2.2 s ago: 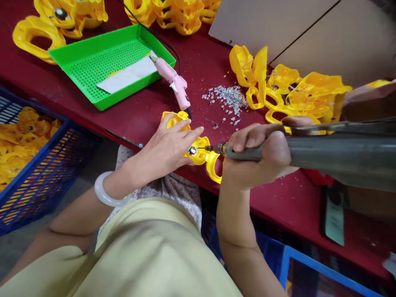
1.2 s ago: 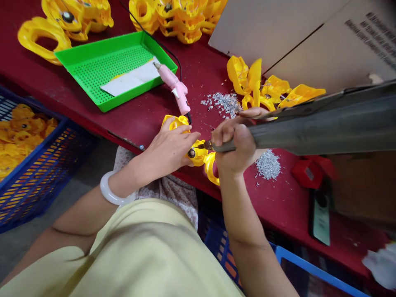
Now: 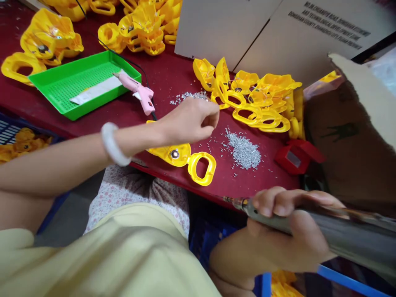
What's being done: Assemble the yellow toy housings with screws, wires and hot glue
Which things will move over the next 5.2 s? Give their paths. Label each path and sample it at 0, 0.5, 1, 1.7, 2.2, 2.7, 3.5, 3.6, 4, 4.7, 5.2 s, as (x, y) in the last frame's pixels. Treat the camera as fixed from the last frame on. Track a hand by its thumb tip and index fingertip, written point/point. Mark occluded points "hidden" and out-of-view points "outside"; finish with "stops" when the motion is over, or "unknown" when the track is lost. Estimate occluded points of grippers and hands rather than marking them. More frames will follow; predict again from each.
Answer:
yellow toy housing with ring handle: (178, 154) (178, 154) (178, 154) (178, 154) (181, 156) (183, 155) (181, 155) (179, 154) (176, 149) (161, 153) (162, 155)
gray electric screwdriver: hidden hidden (156, 194) (175, 187) hidden (116, 127) hidden hidden (282, 207) (261, 229) (261, 229)
left hand: (206, 131)/(210, 134) (169, 177)/(167, 178) (169, 179)/(167, 176) (172, 176)/(172, 176) (170, 159)/(180, 136) (166, 152)/(179, 141) (167, 162)/(175, 141) (166, 166)/(174, 141) (177, 169)/(176, 170) (144, 168)/(153, 169) (136, 135)/(133, 132)
right hand: (290, 211)/(313, 199) (240, 219)/(257, 193) (228, 212)/(242, 184) (252, 202)/(245, 183) (225, 160)/(234, 143) (203, 151)/(206, 137) (246, 172)/(251, 146) (280, 180)/(291, 161) (284, 193)/(306, 190) (198, 155)/(195, 155) (168, 160)/(172, 153)

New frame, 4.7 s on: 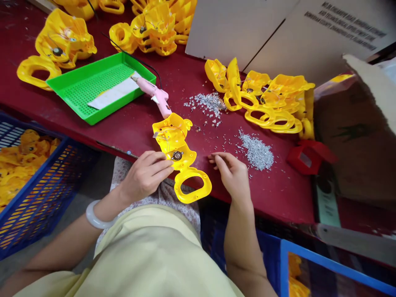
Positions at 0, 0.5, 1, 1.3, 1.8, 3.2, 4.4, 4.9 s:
yellow toy housing with ring handle: (178, 155) (177, 156) (172, 163) (174, 164) (175, 165) (175, 166) (176, 165) (178, 166)
left hand: (166, 172)/(176, 172) (156, 137)/(154, 135) (164, 138)/(166, 139) (167, 141)/(170, 142) (171, 146)/(173, 149) (185, 138)/(187, 137) (184, 141)/(181, 146) (185, 146)/(183, 145)
right hand: (218, 157)/(213, 157) (190, 163)/(192, 155) (192, 149)/(198, 143) (192, 138)/(192, 138) (189, 128)/(190, 121) (192, 141)/(189, 141) (194, 146)/(188, 146) (195, 147)/(189, 146)

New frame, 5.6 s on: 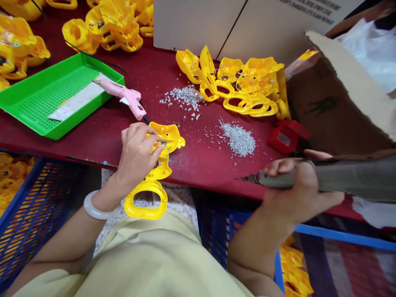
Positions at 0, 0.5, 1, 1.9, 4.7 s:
yellow toy housing with ring handle: (160, 167) (154, 166) (152, 152) (155, 165) (161, 167)
gray electric screwdriver: (331, 177) (302, 133) hidden hidden (245, 80)
left hand: (164, 145)/(161, 142) (151, 157)/(153, 149) (179, 180)/(182, 178) (167, 168)/(168, 156) (169, 139)/(163, 151)
right hand: (297, 165)/(307, 154) (256, 126)/(264, 124) (319, 199)/(311, 162) (284, 193)/(290, 165) (178, 108)/(178, 106)

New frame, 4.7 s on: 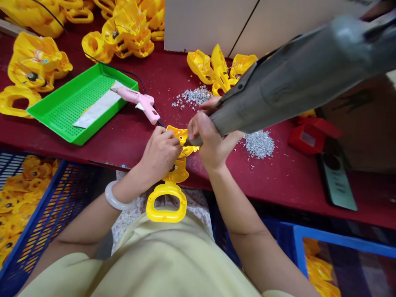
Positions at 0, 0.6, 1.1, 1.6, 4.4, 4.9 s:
yellow toy housing with ring handle: (176, 170) (175, 169) (187, 169) (191, 164) (189, 160) (192, 161)
gray electric screwdriver: (278, 87) (348, 189) (330, 181) (322, 175) hidden hidden
left hand: (184, 142)/(178, 154) (169, 141)/(172, 140) (151, 146)/(155, 146) (155, 158)/(163, 147) (258, 173)/(252, 178) (175, 169)/(178, 166)
right hand: (196, 113)/(196, 110) (303, 143)/(323, 138) (295, 170)/(359, 155) unknown

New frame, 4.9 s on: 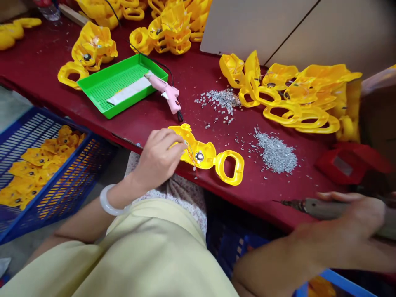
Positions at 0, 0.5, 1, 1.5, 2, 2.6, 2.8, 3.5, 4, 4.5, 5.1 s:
yellow toy housing with ring handle: (202, 155) (203, 156) (204, 156) (205, 153) (203, 152) (207, 156) (210, 155) (212, 157) (214, 155) stops
left hand: (184, 152)/(188, 152) (177, 154)/(184, 152) (176, 154)/(183, 153) (191, 167)/(198, 162) (198, 165)/(196, 166) (197, 156)/(192, 155) (200, 156)/(193, 158) (194, 160)/(192, 162) (195, 161)/(193, 161) (194, 160)/(192, 162) (194, 159)/(196, 159)

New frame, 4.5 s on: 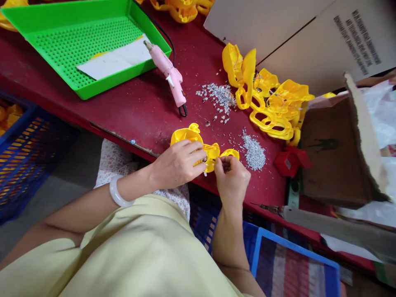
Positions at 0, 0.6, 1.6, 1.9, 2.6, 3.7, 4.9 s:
yellow toy housing with ring handle: (208, 153) (209, 153) (211, 155) (211, 154) (211, 154) (219, 133) (180, 147)
left hand: (203, 165)/(199, 165) (205, 165)/(204, 162) (207, 165)/(205, 164) (205, 166)/(206, 165) (195, 158)/(206, 158) (186, 158)/(188, 157) (182, 137)/(183, 136)
right hand: (218, 159)/(218, 162) (220, 165)/(216, 161) (225, 169)/(218, 159) (224, 169)/(216, 159) (221, 167)/(210, 160) (212, 172)/(220, 157) (195, 131)/(191, 135)

